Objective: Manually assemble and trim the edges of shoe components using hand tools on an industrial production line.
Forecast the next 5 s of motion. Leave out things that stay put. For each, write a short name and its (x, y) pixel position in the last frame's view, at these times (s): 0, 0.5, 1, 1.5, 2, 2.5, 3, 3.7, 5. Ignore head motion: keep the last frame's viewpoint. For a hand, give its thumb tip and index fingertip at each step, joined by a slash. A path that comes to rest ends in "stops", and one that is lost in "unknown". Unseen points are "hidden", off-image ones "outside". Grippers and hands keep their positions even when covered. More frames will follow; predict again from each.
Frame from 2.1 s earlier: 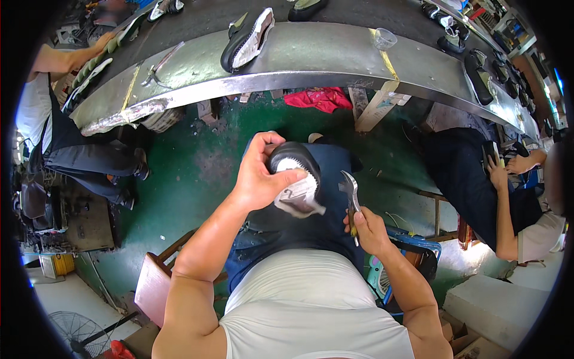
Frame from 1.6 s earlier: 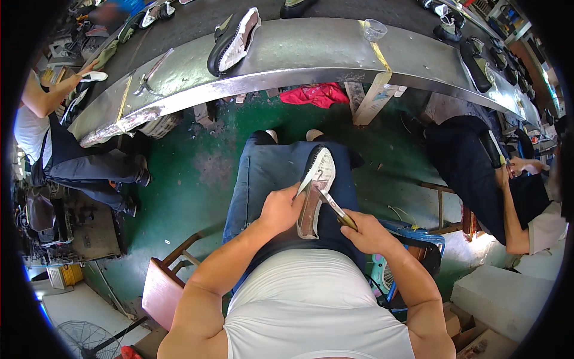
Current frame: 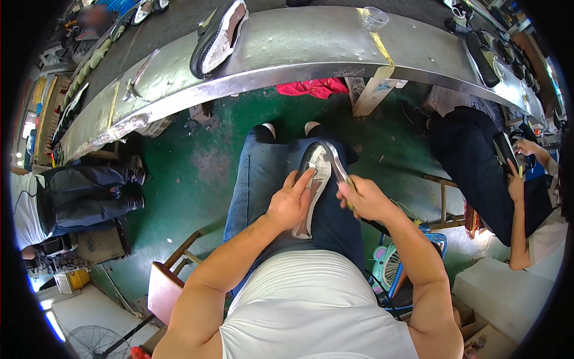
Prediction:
metal lasting pliers: (342, 175) (331, 177) (326, 206) (368, 199) (323, 219) (336, 201) (304, 207) (294, 209) (352, 189)
black and olive shoe with white lining: (311, 188) (311, 191) (313, 189) (293, 175) (296, 189) (294, 197) (283, 191) (283, 184) (299, 65)
left hand: (307, 191)/(310, 167) (309, 200)/(311, 175) (306, 220)/(291, 180) (266, 167)/(266, 149) (279, 199)/(271, 177) (279, 205)/(269, 185) (265, 196)/(258, 190) (269, 181)/(262, 173) (263, 84)/(259, 74)
right hand: (337, 189)/(339, 198) (333, 182)/(340, 196) (329, 215)/(337, 213) (360, 213)/(356, 211) (330, 240)/(330, 233) (334, 220)/(335, 215) (309, 227)/(313, 220) (305, 227)/(308, 216) (354, 194)/(345, 199)

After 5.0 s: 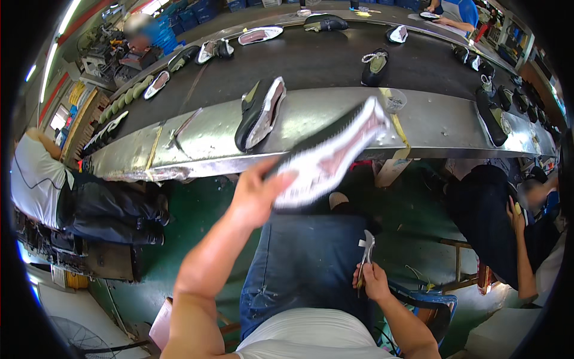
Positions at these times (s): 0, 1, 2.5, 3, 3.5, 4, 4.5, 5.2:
metal lasting pliers: (366, 258) (360, 254) (336, 264) (331, 265) (330, 262) (325, 250) (331, 282) (364, 276)
black and olive shoe with white lining: (325, 157) (351, 67) stops
black and olive shoe with white lining: (260, 114) (249, 115) (303, 262) (308, 261) (307, 261) (304, 262) (301, 269) (310, 270)
left hand: (294, 173)/(290, 158) (273, 90)/(258, 83) (302, 238)/(304, 218) (306, 235)/(310, 218) (310, 238)/(312, 218) (304, 237)/(306, 218) (306, 258)/(296, 227) (315, 278)/(310, 239)
right hand: (367, 263)/(359, 267) (363, 259)/(354, 265) (330, 277)/(332, 276) (329, 274)/(326, 275) (327, 273)/(323, 271) (325, 264)/(331, 261) (337, 298)/(335, 287) (355, 293)/(355, 282)

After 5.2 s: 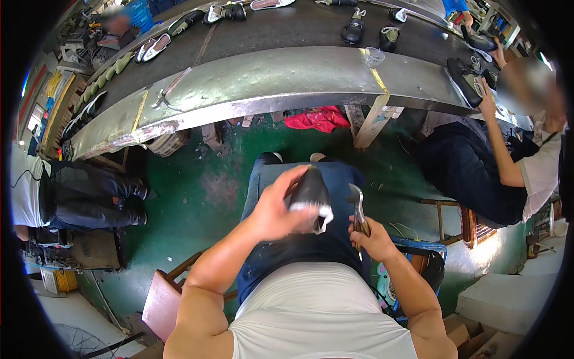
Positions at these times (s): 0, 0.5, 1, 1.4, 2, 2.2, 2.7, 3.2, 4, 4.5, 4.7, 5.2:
metal lasting pliers: (358, 215) (337, 219) (332, 221) (326, 220) (335, 208) (341, 209) (334, 191) (325, 208) (363, 218) (340, 216) (338, 215) (343, 205)
black and olive shoe with white lining: (309, 199) (320, 207) (324, 207) (324, 208) (323, 201) (327, 199) (323, 200) (321, 201) (316, 208) (325, 205) stops
left hand: (314, 209)/(306, 169) (303, 206)/(308, 204) (310, 234)/(309, 201) (304, 221)/(310, 204) (304, 203)/(305, 195) (314, 208)/(314, 192) (318, 219)/(323, 196) (310, 219)/(301, 199) (328, 192)/(317, 170) (317, 209)/(315, 207) (308, 208)/(306, 199) (320, 214)/(308, 189)
right hand: (352, 233)/(350, 223) (343, 234)/(345, 227) (348, 232)/(343, 212) (348, 228)/(347, 217) (343, 222)/(342, 207) (350, 222)/(353, 212) (338, 204)/(347, 203) (330, 223)/(339, 223) (361, 229)/(360, 227) (350, 233)/(352, 227) (350, 230)/(355, 226) (353, 217)/(355, 200)

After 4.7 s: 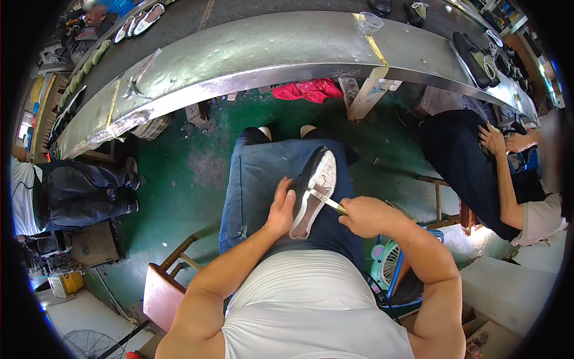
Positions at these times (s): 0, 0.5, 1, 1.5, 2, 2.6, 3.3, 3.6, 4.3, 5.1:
metal lasting pliers: (329, 203) (334, 191) (332, 193) (334, 199) (334, 171) (330, 200) (401, 118) (408, 47) outside outside
black and olive shoe with white lining: (313, 192) (314, 190) (312, 187) (315, 187) (313, 190) (313, 190) (260, 113) outside outside outside
left hand: (296, 194)/(295, 182) (311, 199)/(297, 170) (306, 196)/(299, 168) (311, 193)/(319, 169) (313, 195)/(322, 174) (308, 212)/(295, 176) (239, 145)/(249, 116) (207, 6)/(207, 7) outside outside
right hand: (342, 220)/(348, 214) (346, 206)/(349, 186) (333, 209)/(335, 212) (331, 210)/(331, 214) (342, 182)/(348, 189) (335, 210)/(344, 208) (398, 144)/(397, 133) (413, 74)/(409, 57) outside outside

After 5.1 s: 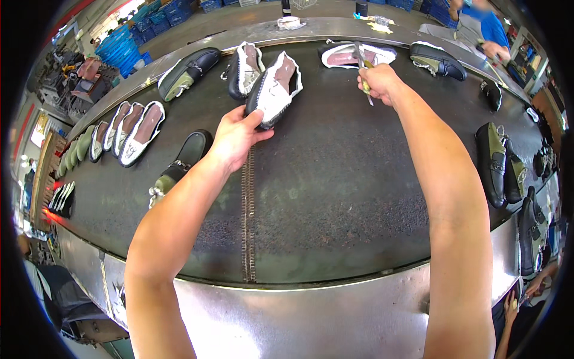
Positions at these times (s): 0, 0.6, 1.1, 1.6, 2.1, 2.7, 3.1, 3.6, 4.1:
metal lasting pliers: (362, 70) (438, 347) outside outside outside outside outside outside outside
black shoe with white lining: (274, 91) outside (313, 227) (403, 347) stops
black and olive laced shoe with white lining: (357, 56) outside outside outside hidden outside outside outside outside
left hand: (261, 110)/(265, 109) (158, 336)/(160, 308) (288, 210)/(293, 195) (240, 314)/(231, 273) unknown
right hand: (359, 74)/(360, 80) (437, 352)/(416, 348) outside outside unknown

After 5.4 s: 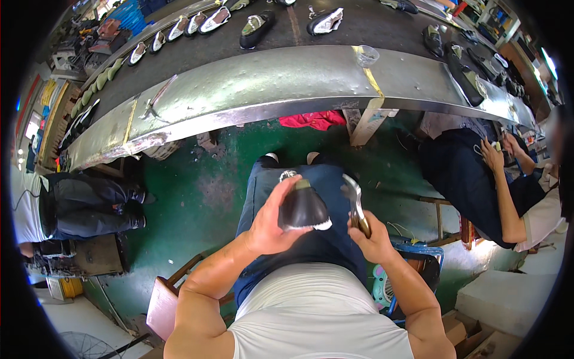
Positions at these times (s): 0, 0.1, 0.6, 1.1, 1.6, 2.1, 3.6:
metal lasting pliers: (356, 206) (356, 196) (343, 234) hidden hidden hidden hidden
black and olive laced shoe with white lining: (302, 205) (308, 210) (299, 204) (309, 214) (319, 219) (309, 228) (307, 223)
left hand: (308, 225)/(289, 175) (312, 233)/(297, 181) (305, 226)/(285, 179) (301, 228)/(302, 190) (307, 231)/(314, 197) (305, 224)/(311, 200) (297, 184)/(304, 188)
right hand: (350, 231)/(351, 219) (347, 224)/(349, 209) (346, 243)/(349, 228) (336, 215)/(330, 229) (344, 224)/(332, 235) (324, 212)/(309, 218) (313, 217)/(307, 203)

